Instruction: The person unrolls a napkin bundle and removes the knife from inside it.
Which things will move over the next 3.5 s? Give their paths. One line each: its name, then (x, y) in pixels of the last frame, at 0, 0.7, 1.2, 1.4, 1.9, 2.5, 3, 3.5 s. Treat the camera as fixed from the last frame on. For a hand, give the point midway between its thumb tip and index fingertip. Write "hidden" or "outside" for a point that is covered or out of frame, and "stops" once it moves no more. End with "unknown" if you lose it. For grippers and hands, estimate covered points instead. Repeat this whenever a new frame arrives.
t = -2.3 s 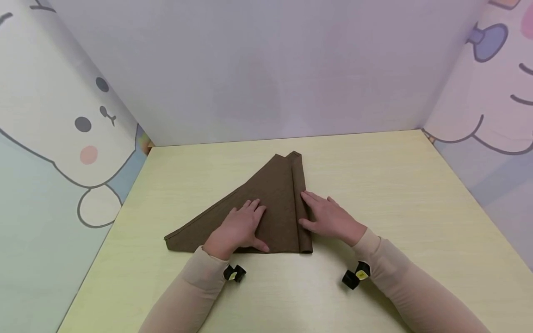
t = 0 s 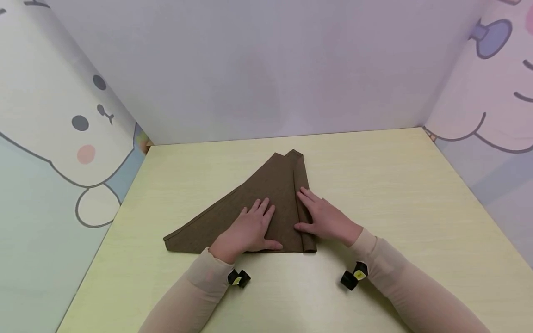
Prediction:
right hand: (298, 211) (299, 210) (302, 209) (303, 209) (307, 208) (318, 205) (322, 204) (324, 204)

